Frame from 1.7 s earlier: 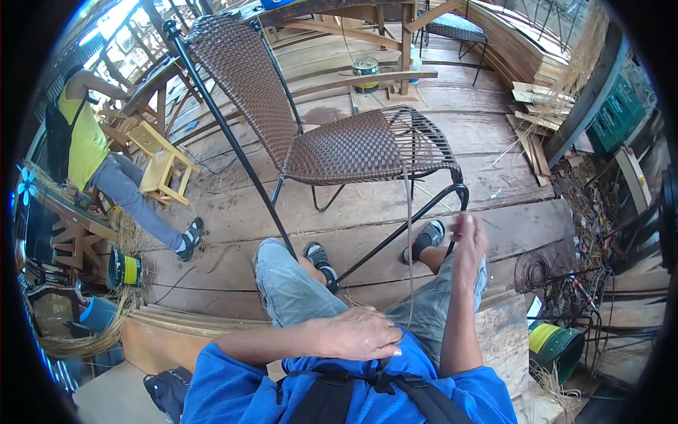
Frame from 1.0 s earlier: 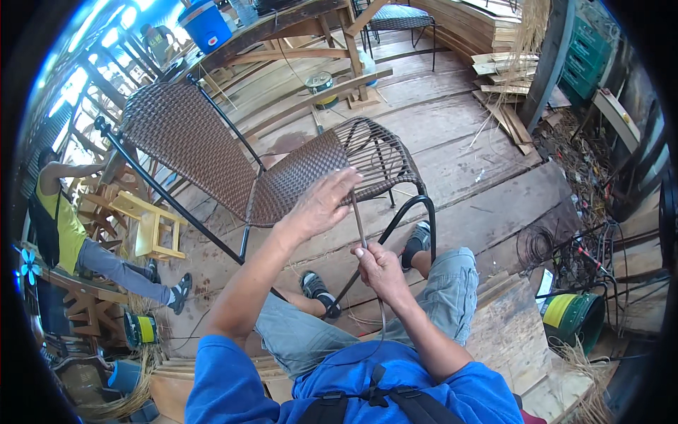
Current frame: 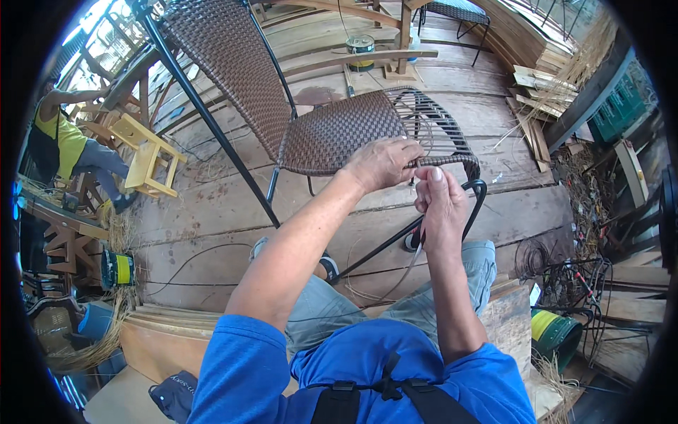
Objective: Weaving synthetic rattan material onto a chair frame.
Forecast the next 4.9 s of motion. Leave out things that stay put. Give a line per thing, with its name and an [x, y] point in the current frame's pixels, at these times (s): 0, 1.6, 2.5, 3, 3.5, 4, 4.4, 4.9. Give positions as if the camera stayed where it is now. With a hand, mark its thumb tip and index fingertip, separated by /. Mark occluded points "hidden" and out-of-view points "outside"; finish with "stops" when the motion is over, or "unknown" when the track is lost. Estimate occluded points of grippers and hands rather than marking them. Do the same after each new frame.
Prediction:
long brown synthetic rattan strip: [421, 238] [414, 205] [377, 206] [397, 169] [427, 188] [416, 178] [416, 187] [412, 190]
left hand: [421, 174]/[419, 151] [422, 196]/[426, 211] [404, 161]/[402, 161] [399, 152]/[394, 141] [409, 191]/[409, 184] [409, 174]/[410, 168] [404, 177]/[407, 168] [409, 183]/[416, 184]
right hand: [436, 169]/[419, 177] [400, 224]/[402, 225] [429, 160]/[422, 167] [421, 156]/[419, 165] [452, 195]/[441, 194] [445, 182]/[433, 178] [420, 196]/[411, 198] [416, 205]/[409, 211]

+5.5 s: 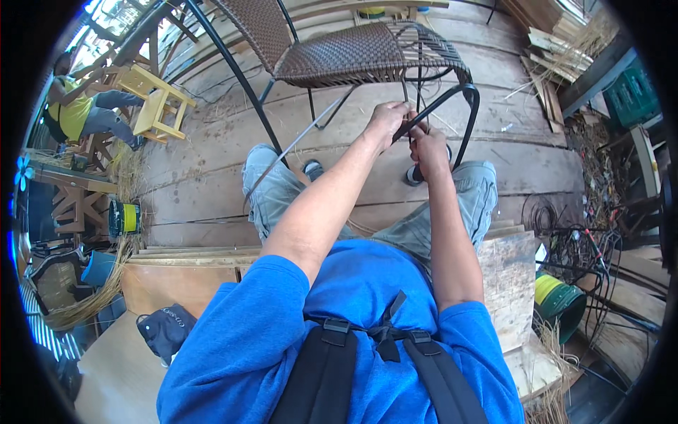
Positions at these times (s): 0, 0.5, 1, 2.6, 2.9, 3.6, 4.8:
long brown synthetic rattan strip: [407, 104] [404, 101] [404, 95] [259, 137] [409, 32] [257, 68] [358, 31]
left hand: [409, 104]/[415, 111] [404, 88]/[414, 105] [409, 92]/[407, 110] unknown
right hand: [412, 123]/[408, 128] [407, 134]/[403, 138] [414, 140]/[414, 134] [402, 106]/[397, 99] [410, 51]/[413, 52] [413, 9]/[406, 17] [408, 103]/[398, 98]

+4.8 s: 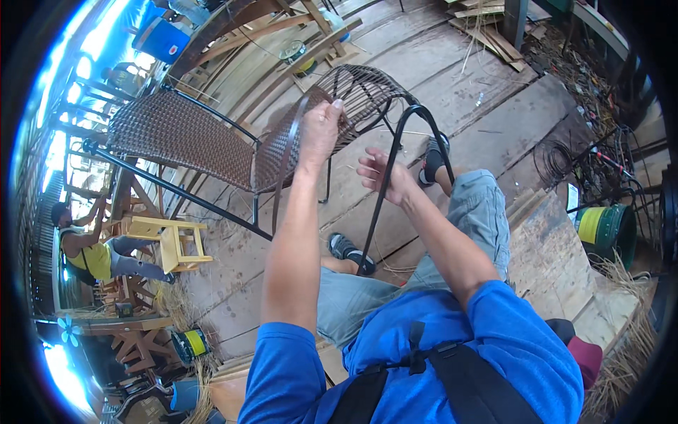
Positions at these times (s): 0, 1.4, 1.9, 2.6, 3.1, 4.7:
brown woven chair with black metal frame: [278, 151] [278, 151] [268, 158] [313, 187] [319, 188] [328, 186]
long brown synthetic rattan strip: [295, 125] [290, 133] [294, 142] [373, 191] [362, 223] [520, 110]
left hand: [340, 102]/[340, 116] [335, 96]/[341, 109] [339, 96]/[341, 113] [399, 169]/[397, 177] [409, 186]/[405, 192] outside
right hand: [379, 154]/[368, 153] [364, 134]/[355, 135] [411, 117]/[399, 119] [463, 172]/[449, 180] [463, 180]/[453, 198] [631, 247]/[601, 256]

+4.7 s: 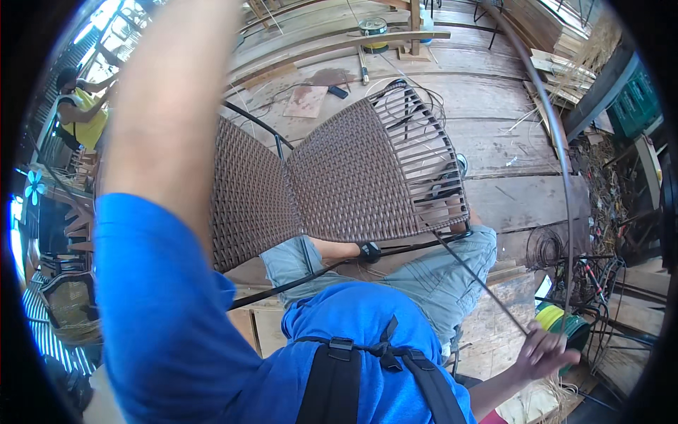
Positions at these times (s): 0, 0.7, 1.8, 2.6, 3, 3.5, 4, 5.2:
long brown synthetic rattan strip: [565, 212] [498, 190] [475, 239] [448, 254] [446, 246] [441, 247] [439, 237] [437, 238]
left hand: outside [393, 71]/[401, 78] [447, 254]/[435, 250] [427, 230]/[423, 223] [425, 226]/[424, 220] [425, 230]/[419, 224] [421, 212]/[437, 201] [414, 181]/[410, 170]
right hand: [577, 356]/[550, 348] [552, 291]/[547, 298] [480, 249]/[477, 251] [456, 268]/[455, 281] [450, 257]/[449, 273] [445, 259]/[445, 274] [443, 250]/[440, 261] [444, 259]/[444, 265]

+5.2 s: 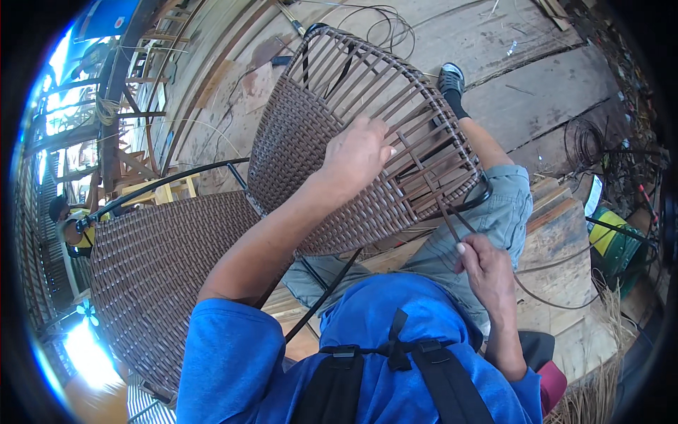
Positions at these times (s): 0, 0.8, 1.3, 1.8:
long brown synthetic rattan strip: [445, 214] [441, 200] [442, 201] [445, 196]
left hand: [390, 147]/[380, 134] [362, 112]/[355, 102] [353, 89]/[342, 85] [345, 75]/[350, 60]
right hand: [460, 244]/[463, 247] [463, 232]/[466, 233] [466, 236]/[470, 239] [466, 232]/[471, 234]

